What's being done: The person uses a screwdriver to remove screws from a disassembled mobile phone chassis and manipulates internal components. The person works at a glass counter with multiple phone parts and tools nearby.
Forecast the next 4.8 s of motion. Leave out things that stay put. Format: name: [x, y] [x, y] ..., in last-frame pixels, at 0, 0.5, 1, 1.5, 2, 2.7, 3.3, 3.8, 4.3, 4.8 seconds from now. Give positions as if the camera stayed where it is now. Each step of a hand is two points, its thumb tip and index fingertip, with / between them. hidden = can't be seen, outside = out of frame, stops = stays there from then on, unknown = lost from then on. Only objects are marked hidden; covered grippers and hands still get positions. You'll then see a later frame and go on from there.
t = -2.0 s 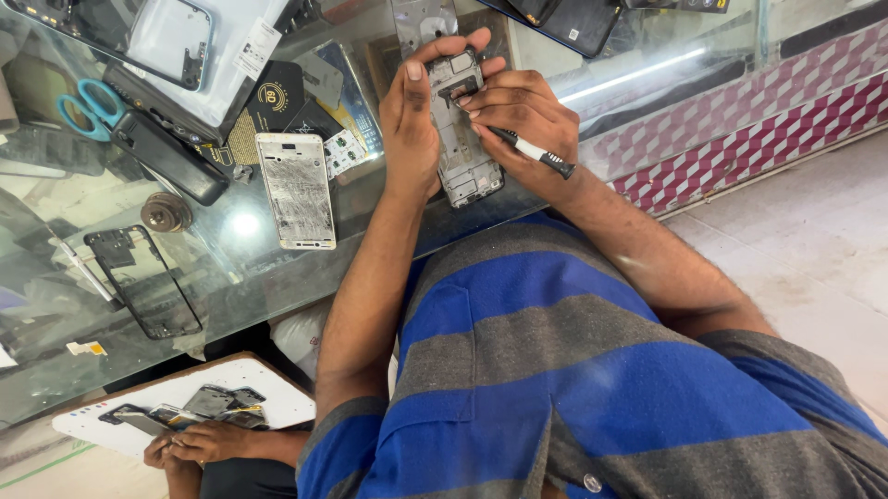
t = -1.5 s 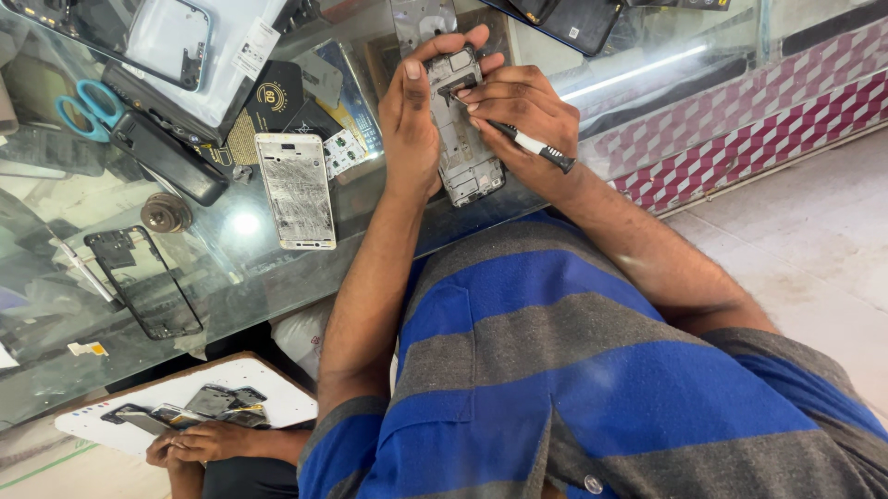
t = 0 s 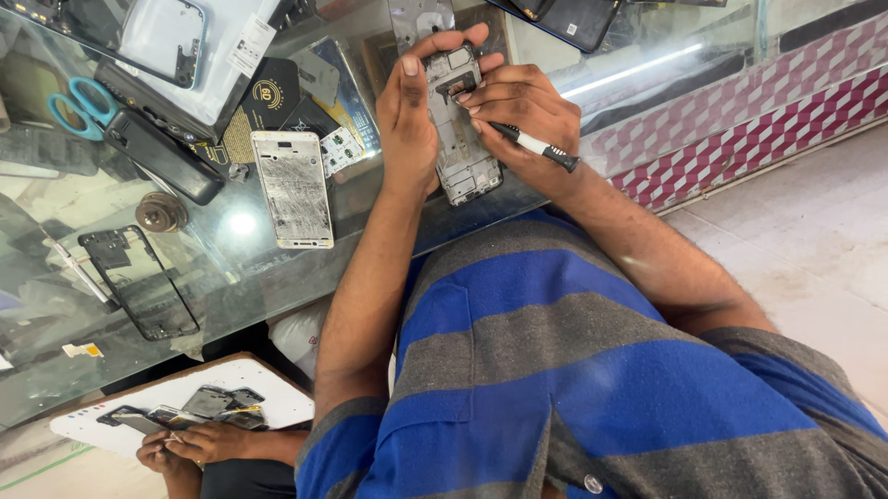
black and white precision screwdriver: [520, 137] [514, 135] [524, 135] [517, 139] [538, 121] [523, 133] [536, 119] stops
left hand: [404, 61]/[455, 39] [411, 63]/[460, 49] [402, 64]/[455, 38] [405, 63]/[455, 38] [400, 60]/[456, 37] [406, 64]/[459, 38] [402, 60]/[458, 34] [403, 58]/[460, 35] [417, 60]/[472, 37] [420, 64]/[475, 41]
right hand: [471, 116]/[477, 110] [471, 114]/[473, 108] [474, 118]/[480, 110] [467, 113]/[474, 107] [489, 108]/[497, 94] [473, 119]/[480, 109] [486, 112]/[493, 98] [487, 110]/[492, 92] [487, 111]/[493, 101] [487, 112]/[492, 104]

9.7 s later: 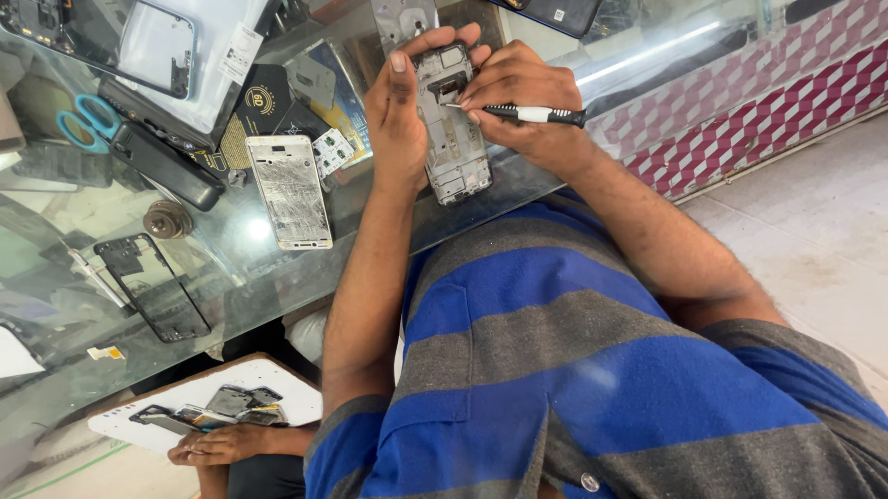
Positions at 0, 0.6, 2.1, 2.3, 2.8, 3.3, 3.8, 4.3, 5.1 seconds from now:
black and white precision screwdriver: [516, 112] [519, 107] [507, 130] [505, 123] [503, 129] [503, 125] [501, 130] [503, 132] [509, 132]

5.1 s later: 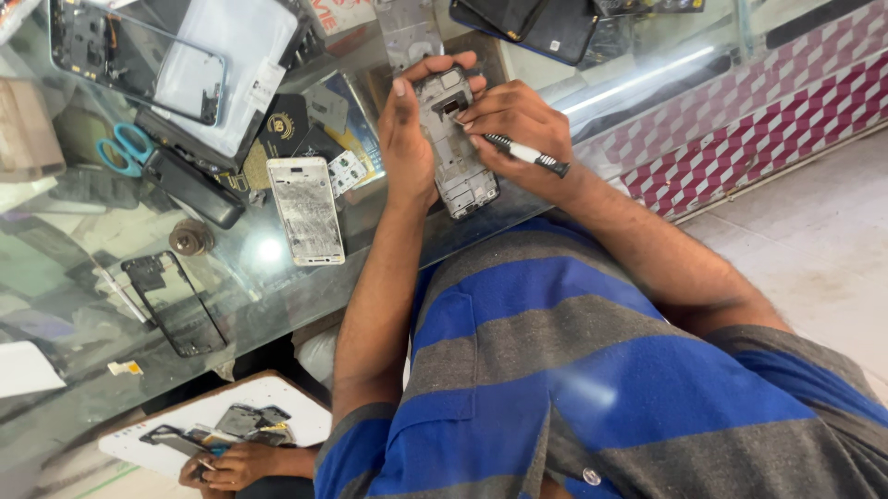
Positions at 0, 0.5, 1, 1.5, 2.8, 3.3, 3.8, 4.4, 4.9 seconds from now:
grey metal phone chassis: [455, 143] [457, 144] [454, 142] [451, 144] [454, 150] [452, 151] [468, 163] [479, 171] [470, 163]
black and white precision screwdriver: [512, 148] [509, 149] [534, 120] [547, 112] [580, 104] [572, 105] [564, 104] [692, 107] outside
left hand: [393, 84]/[444, 63] [397, 84]/[447, 64] [390, 82]/[442, 61] [383, 80]/[436, 58] [412, 86]/[450, 67] [408, 85]/[442, 67] [437, 95]/[472, 86] [447, 97]/[478, 84] [424, 89]/[451, 73]
right hand: [469, 138]/[472, 130] [472, 136]/[468, 123] [506, 112]/[492, 105] [517, 115]/[507, 90] [559, 78]/[515, 56] [542, 79]/[509, 63] [509, 95]/[508, 79] [664, 50]/[659, 46] outside

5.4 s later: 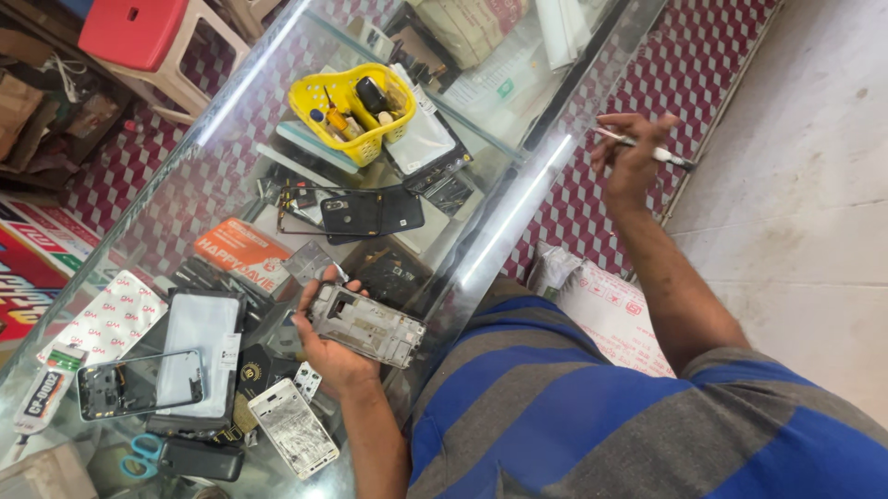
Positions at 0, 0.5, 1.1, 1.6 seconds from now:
black and white precision screwdriver: [647, 148] [469, 233] [414, 281] [407, 287]
right hand: [656, 122]/[603, 120] [449, 242]/[429, 224] [397, 298]/[385, 284] [379, 298]/[384, 293]

